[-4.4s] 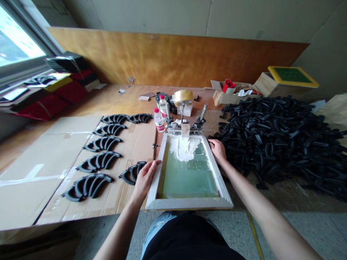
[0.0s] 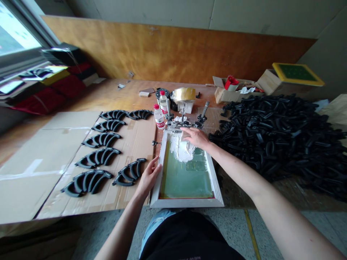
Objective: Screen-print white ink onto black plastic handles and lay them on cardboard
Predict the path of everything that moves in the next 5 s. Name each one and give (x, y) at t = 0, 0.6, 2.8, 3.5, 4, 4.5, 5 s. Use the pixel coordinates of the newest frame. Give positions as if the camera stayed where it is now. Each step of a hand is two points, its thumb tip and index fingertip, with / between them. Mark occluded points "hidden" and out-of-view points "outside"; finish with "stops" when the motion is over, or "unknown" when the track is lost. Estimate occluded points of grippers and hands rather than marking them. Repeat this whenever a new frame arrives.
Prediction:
aluminium screen-printing frame: (186, 167) (195, 132) stops
small wooden squeegee: (185, 134) (188, 119) stops
black plastic handle: hidden (186, 152) hidden (168, 180) (165, 183) (166, 181) (167, 180)
white wiping cloth: hidden hidden hidden (191, 162) (168, 174) (173, 176) (188, 183)
left hand: (161, 163)/(160, 158) (172, 151)/(176, 153) unknown
right hand: (185, 140)/(182, 132) (189, 157)/(190, 155) unknown

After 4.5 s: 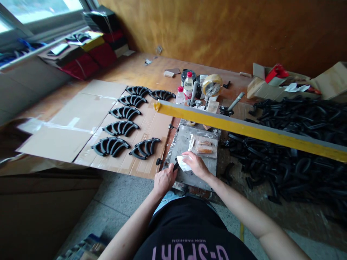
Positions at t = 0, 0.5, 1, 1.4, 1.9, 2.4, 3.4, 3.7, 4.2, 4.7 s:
aluminium screen-printing frame: (225, 123) (225, 123) (225, 123) (225, 123) (225, 123) (225, 123) (225, 123) (225, 123) (217, 135) (198, 160)
small wooden squeegee: (212, 107) (212, 107) (212, 107) (212, 107) (212, 107) (212, 107) (212, 107) (212, 107) (212, 107) (207, 127)
black plastic handle: (176, 165) (177, 165) (176, 165) (197, 163) (226, 160) hidden hidden hidden hidden hidden
black plastic handle: hidden hidden hidden hidden hidden hidden (210, 139) (200, 145) hidden hidden
white wiping cloth: (184, 163) (196, 174) (240, 128) hidden hidden hidden hidden hidden hidden hidden
right hand: (184, 160)/(182, 156) (195, 171)/(198, 169) (239, 123)/(237, 122) (228, 140)/(228, 133) (251, 153)/(245, 148) (241, 153)/(234, 151) (209, 141)/(208, 135) (202, 149)/(198, 143) unknown

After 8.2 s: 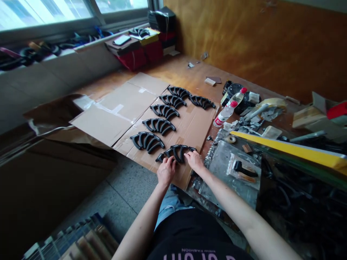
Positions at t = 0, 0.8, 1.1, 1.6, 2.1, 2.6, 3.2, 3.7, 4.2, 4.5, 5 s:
aluminium screen-printing frame: (287, 153) (287, 153) (287, 153) (287, 153) (287, 153) (287, 153) (287, 153) (287, 153) (261, 184) (239, 186) (236, 184)
small wooden squeegee: (271, 134) (271, 134) (271, 134) (271, 134) (271, 134) (271, 134) (271, 134) (271, 134) (271, 134) (264, 149) (272, 166)
black plastic handle: (189, 151) (190, 147) (188, 149) (188, 148) (194, 137) (208, 115) (204, 115) stops
black plastic handle: (182, 152) (184, 148) (183, 149) (182, 148) (188, 136) (204, 112) (200, 113) stops
black plastic handle: (176, 153) (178, 149) (177, 150) (176, 149) (182, 137) (199, 111) stops
black plastic handle: (169, 154) (167, 150) (169, 150) (169, 149) (176, 137) (194, 110) stops
black plastic handle: (162, 157) (160, 156) (162, 155) (162, 155) (171, 142) (189, 110) stops
left hand: (175, 161)/(173, 157) (174, 159)/(171, 154) (175, 159)/(172, 153) (171, 159)/(170, 153) (174, 161)/(175, 152) (176, 156)/(179, 149) (178, 156)/(179, 149) (200, 157)/(195, 151) (249, 155)/(241, 156) (226, 172)/(215, 159) (220, 170)/(214, 162)
right hand: (185, 154)/(186, 156) (180, 156)/(186, 152) (179, 158)/(185, 154) (173, 161)/(172, 154) (177, 146)/(180, 141) (190, 113)/(194, 113) (192, 143)/(191, 138) (277, 201)/(267, 196) (305, 181)/(299, 174) (262, 156)/(266, 146) (268, 163)/(264, 161)

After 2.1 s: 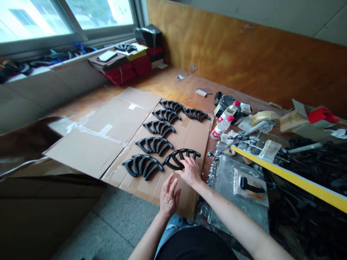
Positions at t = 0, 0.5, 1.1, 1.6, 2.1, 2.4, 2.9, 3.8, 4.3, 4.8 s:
aluminium screen-printing frame: (285, 177) (285, 177) (285, 177) (285, 177) (272, 206) (246, 205) (243, 203) (246, 204) (284, 196) (263, 169)
small wooden squeegee: (269, 151) (269, 151) (269, 151) (269, 151) (269, 151) (268, 165) (276, 182) (291, 213) (333, 182) (333, 182)
black plastic handle: (194, 155) (204, 128) (201, 128) stops
black plastic handle: (188, 155) (200, 125) (196, 126) stops
black plastic handle: (182, 156) (195, 124) (192, 124) stops
black plastic handle: (176, 158) (190, 124) stops
black plastic handle: (170, 163) (184, 124) stops
black plastic handle: (251, 187) (251, 187) (251, 187) (251, 187) hidden hidden hidden hidden hidden (239, 201)
left hand: (177, 187)/(177, 177) (177, 179)/(180, 170) (179, 178)/(180, 170) (205, 180)/(198, 172) (264, 186)/(252, 181) (236, 197)/(221, 179) (229, 193)/(220, 181) (235, 196)/(224, 184) (275, 181)/(260, 169) (244, 201)/(239, 206)
right hand: (178, 168)/(180, 161) (186, 128)/(191, 127) (194, 163)/(192, 158) (287, 216)/(276, 211) (312, 195)/(304, 188) (267, 172)/(269, 162) (273, 177)/(269, 175) (263, 200)/(258, 198) (306, 180)/(301, 175) (256, 216)/(251, 212)

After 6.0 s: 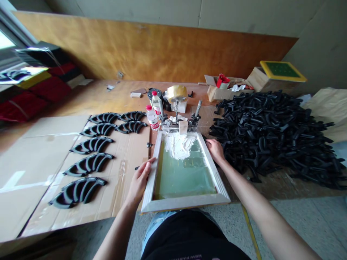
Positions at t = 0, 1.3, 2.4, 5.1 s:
aluminium screen-printing frame: (183, 168) (186, 155) (181, 167) (161, 161)
small wooden squeegee: (183, 128) (183, 128) (181, 158) (173, 127)
left hand: (151, 163)/(155, 160) (143, 148)/(152, 148) (158, 165)/(157, 161) unknown

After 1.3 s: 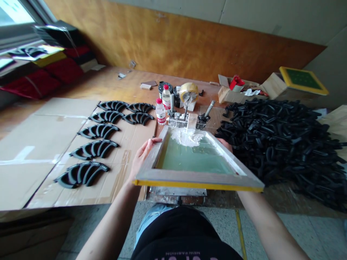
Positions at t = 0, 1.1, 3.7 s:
aluminium screen-printing frame: (192, 155) (184, 166) (164, 157)
small wooden squeegee: (192, 121) (186, 157) (180, 124)
left hand: (153, 142)/(160, 144) (163, 161)/(161, 156) unknown

